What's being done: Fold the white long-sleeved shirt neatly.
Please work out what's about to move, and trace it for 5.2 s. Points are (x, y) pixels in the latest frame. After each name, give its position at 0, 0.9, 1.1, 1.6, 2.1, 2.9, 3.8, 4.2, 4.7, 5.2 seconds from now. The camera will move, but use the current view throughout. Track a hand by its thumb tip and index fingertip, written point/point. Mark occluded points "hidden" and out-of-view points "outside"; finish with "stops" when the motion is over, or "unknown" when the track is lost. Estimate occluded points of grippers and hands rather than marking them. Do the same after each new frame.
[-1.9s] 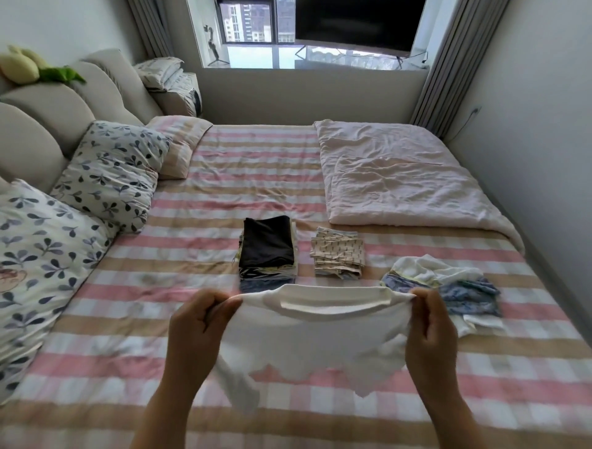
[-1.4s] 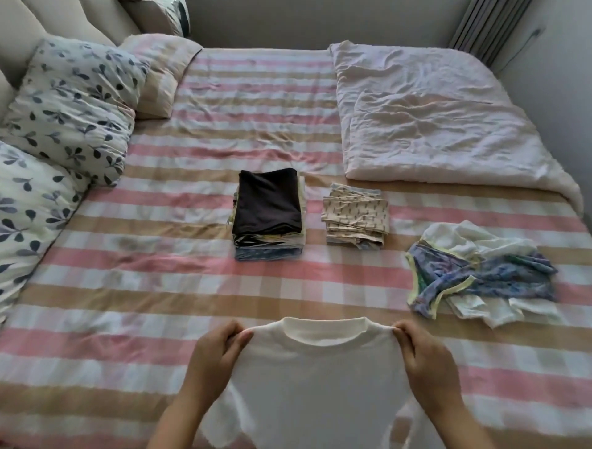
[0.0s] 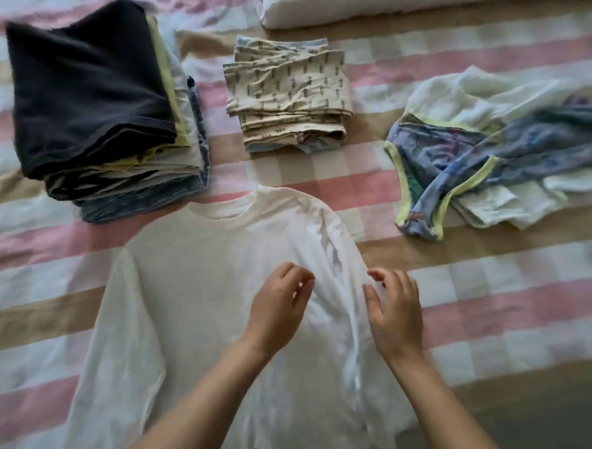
white long-sleeved shirt: (236, 329) (281, 322) (279, 322) (275, 306) (270, 329) (227, 337) (197, 342) (162, 363) (198, 353) (237, 326)
left hand: (308, 280)/(309, 283) (354, 238)/(353, 226) (358, 237)/(352, 227) (365, 215)/(361, 197) (209, 314)/(202, 297) (85, 444)/outside outside outside (8, 380)/(1, 363) (162, 295)/(147, 262)
right hand: (369, 282)/(370, 275) (469, 315)/(478, 322) (464, 312)/(481, 311) (514, 272)/(527, 270) (342, 292)/(334, 288) (101, 346)/(84, 335) (81, 328)/(78, 291) (14, 360)/(14, 352) (129, 289)/(131, 309) (287, 242)/(293, 251)

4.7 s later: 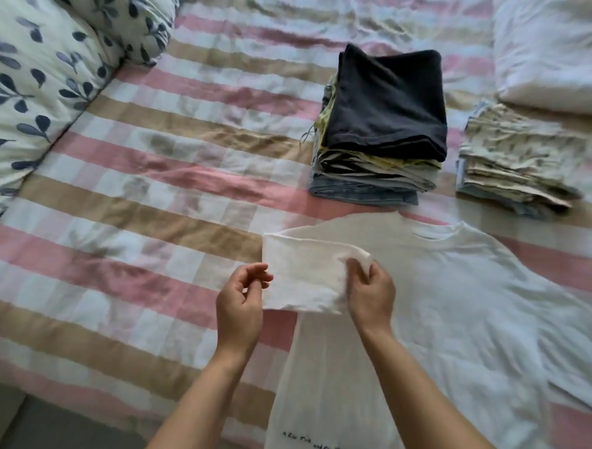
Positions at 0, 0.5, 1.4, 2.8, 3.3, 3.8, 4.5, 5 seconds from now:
white long-sleeved shirt: (416, 338) (417, 333) (444, 331) (476, 338) (408, 333) (416, 339) (413, 330) (433, 310)
left hand: (254, 280)/(269, 265) (353, 274)/(353, 242) (552, 363)/(574, 351) (443, 244)/(462, 250) (345, 258)/(344, 267) (374, 301)/(374, 271) (343, 245)/(332, 228) (362, 206)/(361, 203)
right hand: (350, 257)/(349, 273) (484, 283)/(483, 294) outside (555, 327)/(553, 318) (489, 313)/(488, 290) (477, 323)/(482, 294) (493, 277)/(498, 272) (516, 242)/(521, 244)

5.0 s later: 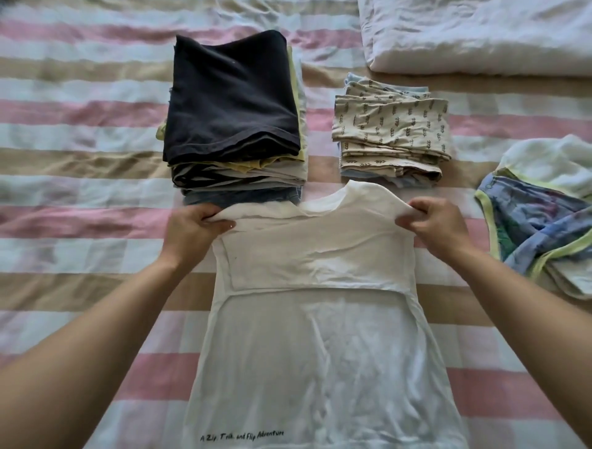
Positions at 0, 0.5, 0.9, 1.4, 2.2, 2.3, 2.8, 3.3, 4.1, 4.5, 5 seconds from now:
white long-sleeved shirt: (319, 315) (320, 385) (320, 386) (322, 386) (328, 393) (328, 393) (338, 384) (326, 411) (245, 394) (245, 394) (254, 399)
left hand: (233, 219)/(231, 216) (211, 397)/(203, 394) (193, 426)/(206, 393) (195, 423)/(186, 422) (317, 322)/(302, 291) (355, 334)/(346, 309) (444, 339)/(422, 308) (348, 327)/(360, 312) (217, 334)/(229, 306) (229, 328)/(213, 298) (214, 395)/(209, 388)
right hand: (396, 219)/(401, 220) (448, 415)/(439, 404) (452, 436)/(427, 405) (440, 410)/(445, 429) (412, 335)/(431, 308) (433, 361)/(457, 346) (431, 420)/(445, 434) outside (236, 437)/(226, 393) (288, 375)/(299, 336) (300, 404)/(301, 395)

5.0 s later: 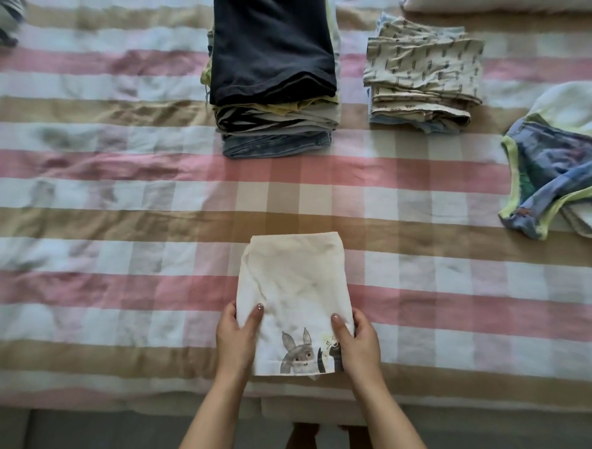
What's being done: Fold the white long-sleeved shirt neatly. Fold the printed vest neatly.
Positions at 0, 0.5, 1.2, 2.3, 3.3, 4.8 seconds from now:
white long-sleeved shirt: (296, 304) (439, 205) (429, 50) (425, 55) stops
blue dinosaur-print vest with yellow trim: (549, 174) (549, 174) (549, 174) (587, 181) (516, 242) (507, 385)
left hand: (260, 305)/(256, 300) (380, 198)/(377, 192) (388, 47)/(380, 47) (511, 203)/(512, 196) (465, 339)/(476, 326) (393, 296)/(396, 358)
right hand: (331, 314)/(332, 308) (477, 225)/(472, 227) (469, 57)/(464, 63) (521, 219)/(522, 208) (463, 345)/(466, 325) unknown

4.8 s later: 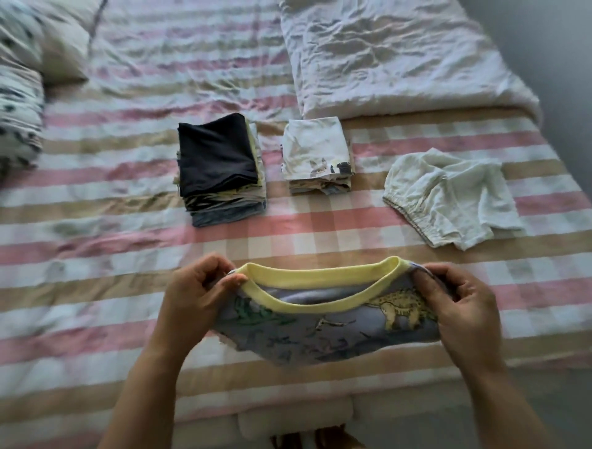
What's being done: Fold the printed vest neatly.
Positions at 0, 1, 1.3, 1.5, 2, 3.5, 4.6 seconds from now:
blue dinosaur-print vest with yellow trim: (324, 315) (291, 293) (294, 301) (293, 298) (293, 296) (293, 296) (294, 279)
left hand: (247, 272)/(238, 286) (235, 219)/(233, 223) (240, 232)/(234, 225) (232, 226)/(234, 226) (236, 257)/(227, 247) (236, 322)/(236, 317) (236, 204)/(234, 200)
right hand: (417, 272)/(410, 272) (330, 203)/(332, 203) (323, 207)/(326, 208) (326, 209)/(330, 211) (332, 238)/(342, 226) (354, 309)/(355, 304) (326, 184)/(325, 180)

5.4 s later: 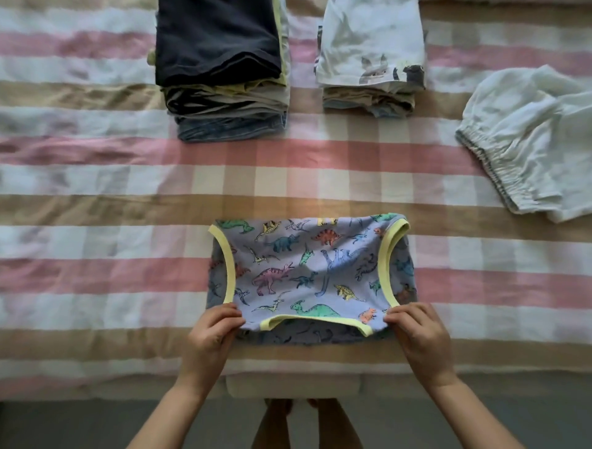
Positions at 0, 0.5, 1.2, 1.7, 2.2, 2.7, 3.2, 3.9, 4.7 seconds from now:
blue dinosaur-print vest with yellow trim: (313, 278) (313, 277) (313, 277) (313, 277) (309, 269) (279, 279) (258, 280) (262, 281) outside
left hand: (242, 316)/(243, 323) (255, 292)/(262, 289) (348, 241)/(343, 210) (391, 233)/(378, 222) (398, 223)/(397, 219) (254, 215)/(262, 209) (202, 231)/(203, 220) (223, 289)/(226, 285) outside
right hand: (391, 313)/(388, 318) (393, 295)/(380, 283) (374, 272)/(396, 251) (385, 303)/(416, 296) (387, 325)/(397, 323) (262, 342)/(266, 336) (216, 334)/(217, 323) (292, 295)/(293, 294) outside

